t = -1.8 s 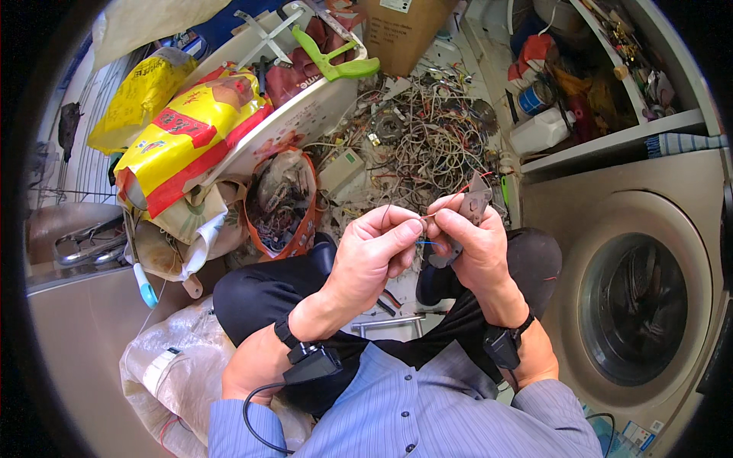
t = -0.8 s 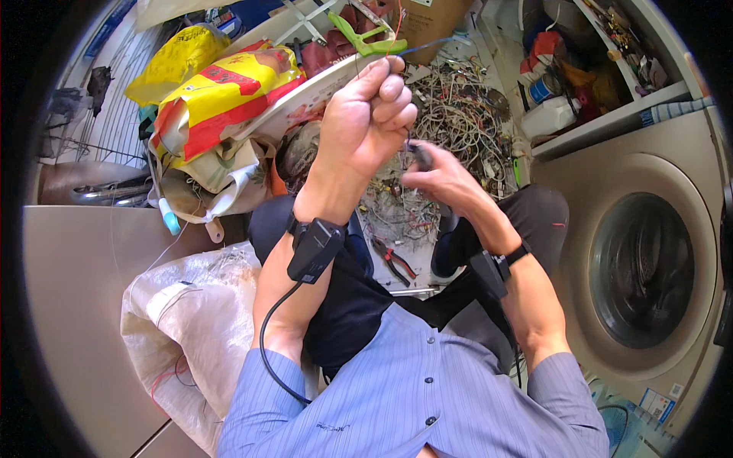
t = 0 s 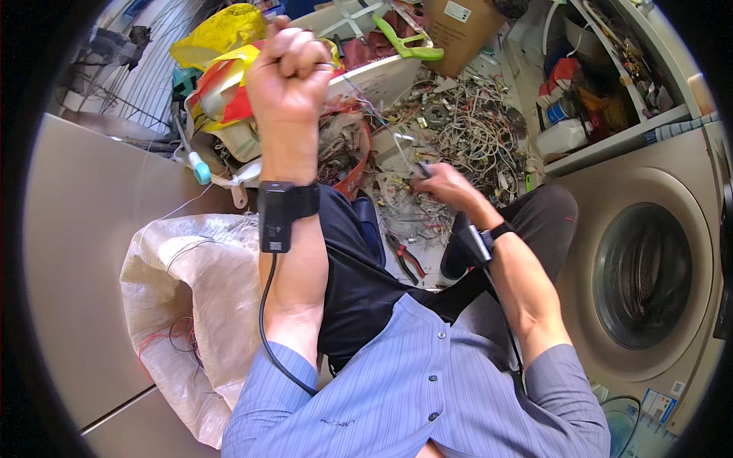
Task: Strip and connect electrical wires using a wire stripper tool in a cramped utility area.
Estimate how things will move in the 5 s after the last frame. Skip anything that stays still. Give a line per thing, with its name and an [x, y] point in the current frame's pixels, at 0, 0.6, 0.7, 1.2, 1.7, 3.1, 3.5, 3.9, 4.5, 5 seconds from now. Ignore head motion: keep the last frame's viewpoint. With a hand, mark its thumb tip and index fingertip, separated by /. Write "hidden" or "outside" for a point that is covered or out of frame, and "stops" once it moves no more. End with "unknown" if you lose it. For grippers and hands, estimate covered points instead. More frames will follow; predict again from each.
metal utility knife: [424, 171] [475, 80] [477, 83] [470, 127] [451, 139] [524, 91] [531, 104] [540, 96] [549, 95] [562, 95]
white cable with red and blue wires: [364, 103] [473, 147] [484, 155] [441, 129] [392, 97] [358, 113] [337, 168] [338, 150] stops
left hand: [266, 26]/[276, 21] [471, 114]/[471, 108] [475, 128]/[471, 119] [435, 74]/[448, 82] [334, 29]/[350, 30] [353, 127]/[352, 131] [350, 201]/[343, 201] [346, 150]/[339, 138] [419, 172]/[415, 172] [451, 154]/[439, 156]
right hand: [418, 186]/[421, 188] [449, 84]/[444, 92] [448, 86]/[442, 95] [453, 135]/[445, 134] [441, 133]/[426, 152] [502, 85]/[496, 88] [513, 99]/[511, 100] [517, 89]/[512, 91] [528, 84]/[523, 90] [544, 85]/[537, 85]

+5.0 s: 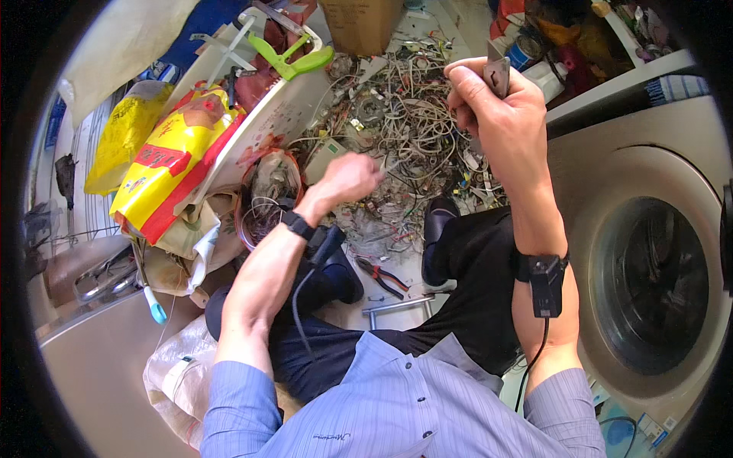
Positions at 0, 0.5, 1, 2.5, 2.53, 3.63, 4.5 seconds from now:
metal utility knife: [497, 77] [468, 98] [411, 104] [449, 92] [449, 92] [421, 131] [431, 152]
gray-white sheathed cable: [392, 167] [350, 147] [305, 75] [420, 144] [433, 153] [427, 146] [451, 147]
left hand: [382, 175]/[372, 179] [327, 153]/[323, 158] [103, 162]/[118, 171] [327, 197]/[336, 206] [337, 202]/[343, 209] [387, 201]/[387, 201] [385, 197]/[394, 193]
right hand: [458, 72]/[448, 73] [429, 106]/[424, 100] [387, 119]/[396, 127] [413, 91]/[410, 105] [412, 91]/[409, 102] [372, 153]/[382, 151] [386, 165]/[375, 162]

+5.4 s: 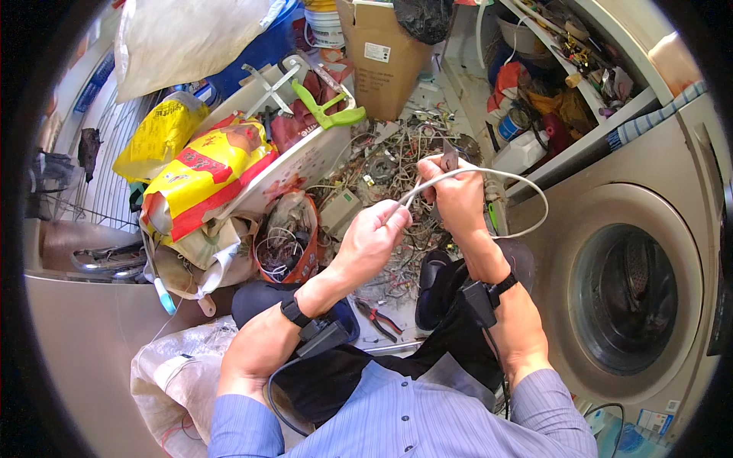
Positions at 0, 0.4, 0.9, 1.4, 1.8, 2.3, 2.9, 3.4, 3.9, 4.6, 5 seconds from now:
metal utility knife: [450, 163] [437, 169] [448, 165] [492, 165] [553, 229] [505, 267] [480, 284] [479, 286] [477, 289] [477, 287] [483, 287]
gray-white sheathed cable: [470, 169] [425, 161] [409, 261] [442, 205] [486, 258] [480, 272] [474, 274] [472, 278] [465, 282] stops
left hand: [408, 212]/[408, 227] [393, 224]/[396, 243] [377, 226]/[368, 217] [432, 218]/[438, 228] [472, 270]/[468, 275] [469, 283]/[463, 286] [465, 286]/[459, 285] [460, 290]/[453, 289] [454, 290]/[452, 285] [450, 282]/[454, 275] [451, 280]/[454, 273]
right hand: [423, 165]/[421, 173] [416, 172]/[419, 180] [426, 172]/[427, 179] [466, 160]/[463, 163] [541, 214]/[527, 209] [506, 277]/[510, 258] [483, 298]/[489, 277] [482, 299]/[490, 279] [483, 301]/[489, 281] stops

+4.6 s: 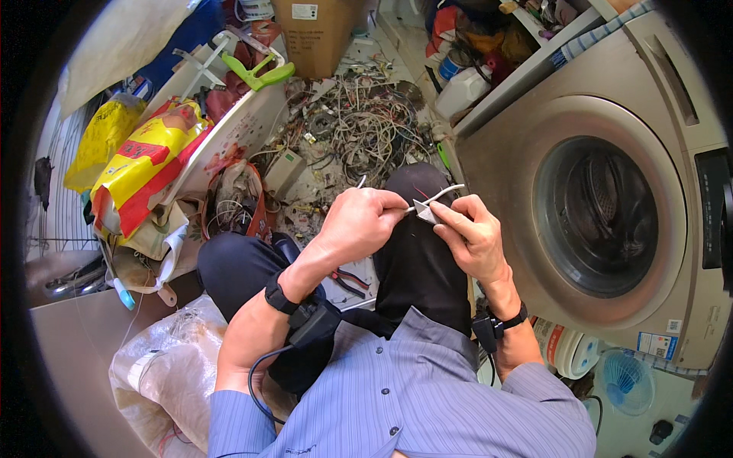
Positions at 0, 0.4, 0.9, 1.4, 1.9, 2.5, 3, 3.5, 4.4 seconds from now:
metal utility knife: [427, 213] [435, 213] [437, 215] [432, 221] [432, 219] [432, 219] [433, 219] [463, 209] [433, 208]
left hand: [397, 212]/[401, 206] [397, 210]/[400, 203] [398, 211]/[398, 205] [407, 207]/[405, 203] [410, 210]/[410, 206] [404, 208]/[406, 205] [402, 213]/[404, 208] [392, 209]/[385, 205] [405, 225]/[403, 222]
right hand: [440, 229]/[438, 207] [444, 228]/[443, 206] [448, 229]/[445, 207] [446, 235]/[442, 215] [445, 231]/[441, 211] [447, 229]/[442, 213] [448, 232]/[444, 213] [467, 219]/[465, 200] [441, 226]/[444, 203]

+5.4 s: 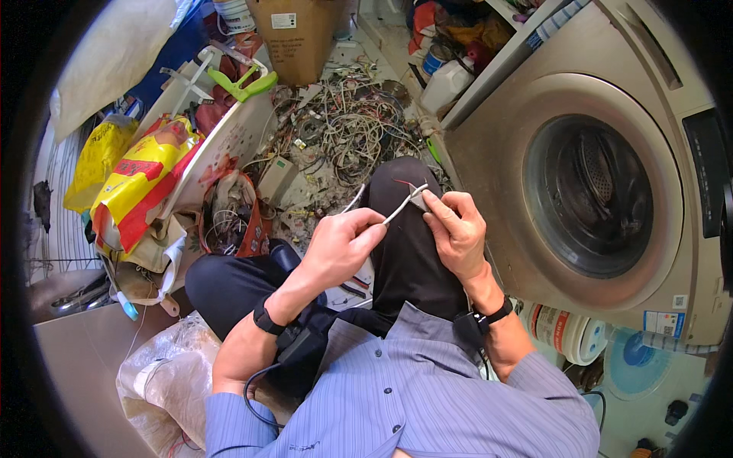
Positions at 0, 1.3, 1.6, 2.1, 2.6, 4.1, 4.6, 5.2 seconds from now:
metal utility knife: [420, 202] [422, 202] [428, 201] [448, 186] [441, 180] [413, 195] [367, 147] [323, 108]
gray-white sheathed cable: [392, 216] [394, 215] [397, 206] [406, 202] [402, 206] [369, 213] [328, 182] [299, 146]
left hand: [381, 226]/[381, 228] [381, 223]/[379, 221] [389, 215]/[385, 220] [394, 216]/[394, 216] [395, 216]/[399, 222] [362, 212]/[363, 224] [323, 189]/[328, 201] [292, 155]/[307, 162]
right hand: [429, 216]/[429, 194] [433, 219]/[431, 197] [436, 217]/[438, 194] [424, 192]/[419, 190] [420, 190]/[416, 192] [386, 207]/[377, 203] [340, 167]/[335, 171] [301, 132]/[297, 136]

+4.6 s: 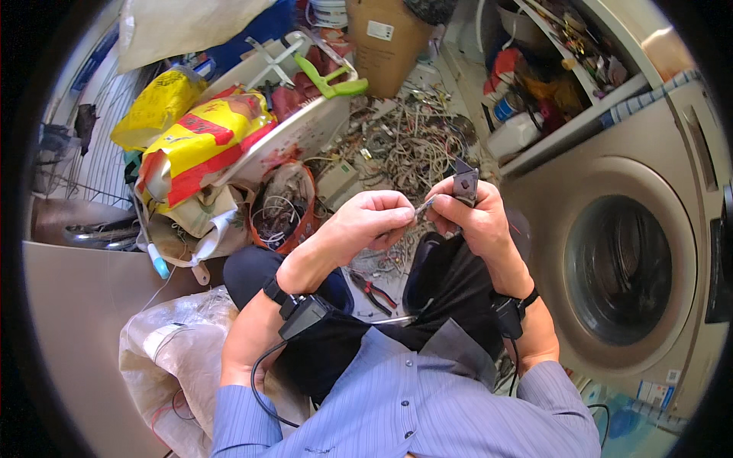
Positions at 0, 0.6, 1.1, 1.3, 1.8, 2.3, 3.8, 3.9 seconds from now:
metal utility knife: [464, 189] [430, 139] [427, 153] [424, 151] [426, 149] [408, 169] [469, 226] [466, 232]
gray-white sheathed cable: [420, 210] [398, 167] [396, 176] [397, 178] [398, 190] [386, 189] [450, 228] [450, 229]
left hand: [415, 215]/[413, 226] [390, 174]/[402, 184] [390, 176]/[393, 186] [391, 186]/[390, 183] [391, 190]/[405, 195] [376, 167]/[381, 163] [433, 222]/[429, 230] [434, 221]/[430, 231]
right hand: [436, 200]/[429, 201] [405, 155]/[399, 157] [401, 165]/[398, 165] [404, 161]/[403, 169] [406, 157]/[405, 165] [394, 172]/[382, 179] [481, 237]/[472, 214] [481, 242]/[470, 221]

